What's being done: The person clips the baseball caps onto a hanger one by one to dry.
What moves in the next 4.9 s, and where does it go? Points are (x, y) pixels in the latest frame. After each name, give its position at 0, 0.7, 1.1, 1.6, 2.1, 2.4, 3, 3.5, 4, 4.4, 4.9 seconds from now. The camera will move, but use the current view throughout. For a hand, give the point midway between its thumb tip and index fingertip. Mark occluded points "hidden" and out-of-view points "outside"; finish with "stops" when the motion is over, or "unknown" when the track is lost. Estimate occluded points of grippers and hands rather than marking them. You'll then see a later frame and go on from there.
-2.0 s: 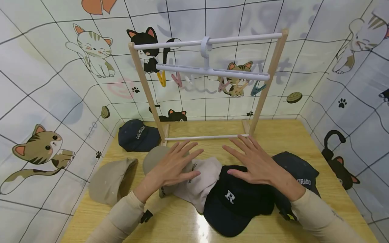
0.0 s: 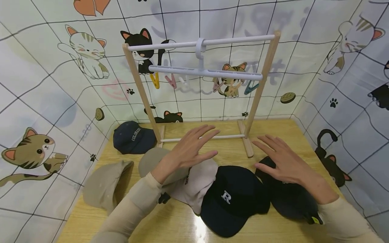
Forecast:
dark gray Colorado baseball cap: (289, 193) (289, 193) (289, 193) (289, 193) (304, 188) (306, 188) (315, 189) (320, 186) (322, 187) (322, 191) (328, 192)
left hand: (220, 142) (227, 135) (231, 132) (238, 123) (243, 107) (245, 102) (245, 91) (238, 83) (238, 73) (240, 73) (252, 75)
right hand: (256, 154) (275, 148) (279, 149) (283, 150) (287, 152) (289, 152) (292, 154) (298, 153) (300, 155) stops

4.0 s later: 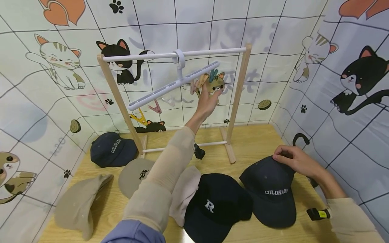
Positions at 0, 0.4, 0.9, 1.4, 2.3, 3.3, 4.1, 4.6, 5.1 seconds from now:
dark gray Colorado baseball cap: (270, 191) (270, 192) (270, 193) (271, 193) (252, 164) (230, 154) (225, 152) (223, 147) (223, 146)
lavender hanger with colored clips: (181, 82) (182, 82) (181, 82) (181, 82) (180, 84) (179, 85) (177, 85) (174, 86) (173, 87)
left hand: (217, 82) (218, 81) (229, 83) (233, 87) (232, 98) (235, 102) (232, 108) (227, 107) (228, 106)
right hand: (276, 158) (278, 159) (278, 160) (277, 162) (265, 145) (240, 130) (234, 126) (232, 125) (231, 123)

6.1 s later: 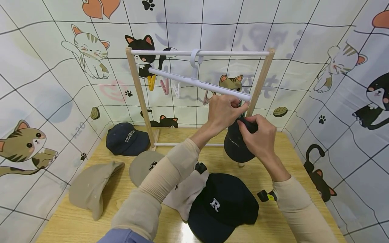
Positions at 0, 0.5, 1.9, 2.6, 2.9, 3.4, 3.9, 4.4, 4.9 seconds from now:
dark gray Colorado baseball cap: (238, 142) (238, 144) (235, 141) (232, 139) (231, 138) (228, 137) (221, 140) stops
left hand: (244, 107) (245, 107) (245, 107) (243, 106) (242, 107) (240, 107) (235, 109) (230, 110) (222, 112)
right hand: (246, 121) (246, 119) (245, 119) (241, 119) (239, 119) (237, 121) (238, 126) (241, 135) (245, 148)

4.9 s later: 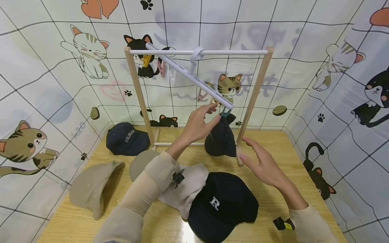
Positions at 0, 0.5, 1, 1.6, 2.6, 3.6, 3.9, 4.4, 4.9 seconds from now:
black baseball cap with letter R: (221, 205) (221, 205) (221, 205) (221, 205) (221, 206) (227, 196) (229, 192) (238, 185) (234, 178)
left hand: (221, 111) (214, 108) (213, 102) (218, 103) (220, 103) (221, 102) (220, 104) (222, 106) (228, 107)
right hand: (244, 147) (245, 160) (244, 168) (240, 179) (240, 185) (243, 176) (243, 173) (245, 167) (241, 154)

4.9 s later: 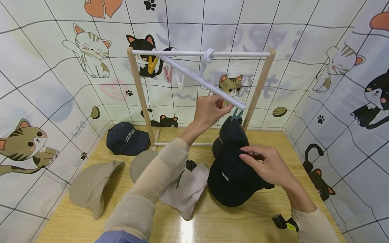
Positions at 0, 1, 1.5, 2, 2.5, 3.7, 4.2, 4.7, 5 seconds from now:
black baseball cap with letter R: (236, 178) (235, 160) (230, 152) (225, 149) stops
right hand: (243, 154) (240, 132) (234, 126) (229, 124) (230, 124) (232, 122) (232, 122) stops

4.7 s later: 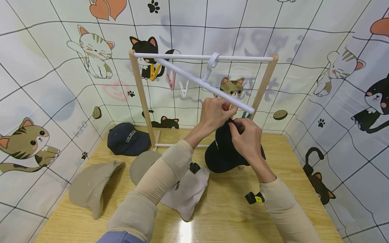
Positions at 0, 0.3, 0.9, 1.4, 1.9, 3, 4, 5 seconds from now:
black baseball cap with letter R: (226, 149) (225, 148) (226, 148) (226, 147) (225, 146) (222, 140) (222, 138) (221, 137)
left hand: (233, 110) (233, 111) (234, 111) (234, 111) (233, 110) (232, 107) (223, 108) (199, 149)

